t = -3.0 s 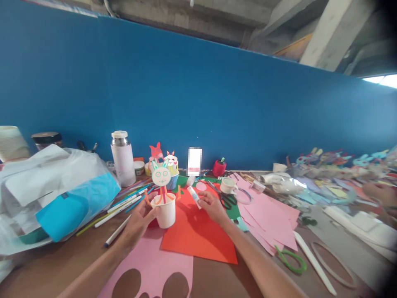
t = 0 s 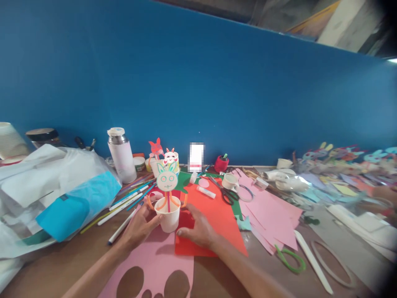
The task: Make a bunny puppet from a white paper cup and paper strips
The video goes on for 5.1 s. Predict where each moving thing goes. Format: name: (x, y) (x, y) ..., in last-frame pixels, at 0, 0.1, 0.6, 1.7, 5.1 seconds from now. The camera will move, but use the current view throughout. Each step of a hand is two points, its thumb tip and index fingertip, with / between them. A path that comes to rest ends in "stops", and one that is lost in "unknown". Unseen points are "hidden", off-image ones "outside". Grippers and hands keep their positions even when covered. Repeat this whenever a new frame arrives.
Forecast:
white paper cup bunny puppet: (169, 217) (171, 219) (182, 212) (193, 200) (199, 194)
small pink and mint paper cutout: (156, 198) (156, 198) (156, 198) (156, 204) (126, 192)
left hand: (164, 215)/(161, 196) (166, 218)/(165, 199) (150, 200)/(152, 197) (154, 206)/(157, 204) (127, 191)/(125, 200)
right hand: (177, 232)/(180, 206) (175, 236)/(178, 208) (184, 218)/(186, 206) (195, 208)/(201, 189) (199, 202)/(205, 187)

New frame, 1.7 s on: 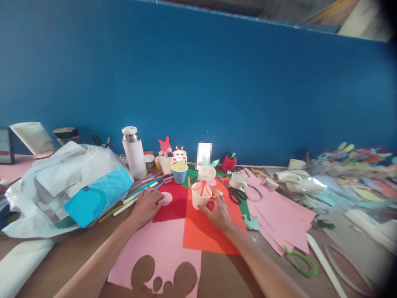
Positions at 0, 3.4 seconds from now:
small pink and mint paper cutout: (165, 199) (138, 187)
left hand: (163, 201)/(166, 199) (139, 186)/(137, 194)

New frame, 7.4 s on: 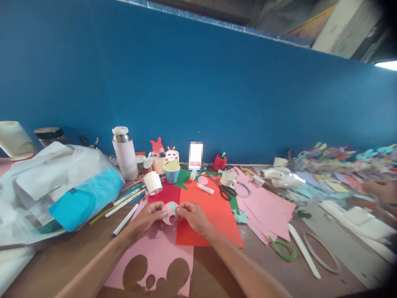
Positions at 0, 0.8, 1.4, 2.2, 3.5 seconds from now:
small pink and mint paper cutout: (170, 213) (173, 216) (172, 204) (170, 211) (162, 200)
black-handled scissors: (223, 189) (223, 189) (223, 189) (223, 189) (196, 187)
left hand: (168, 212)/(165, 215) (173, 216)/(169, 219) (170, 208)/(168, 215) (172, 212)/(171, 213) (167, 201)/(164, 204)
right hand: (177, 208)/(178, 214) (180, 205)/(179, 209) (177, 208)/(178, 213) (185, 201)/(182, 205) (203, 193)/(196, 188)

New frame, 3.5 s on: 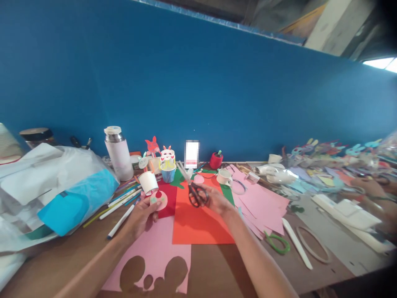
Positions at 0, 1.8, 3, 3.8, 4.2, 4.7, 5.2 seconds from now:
black-handled scissors: (192, 186) (170, 211) stops
right hand: (199, 191)/(192, 187) (168, 216)/(171, 217) (169, 216)/(170, 216) (169, 215)/(171, 216) (169, 217)/(170, 217) (169, 219)/(170, 218) (168, 220)/(170, 218)

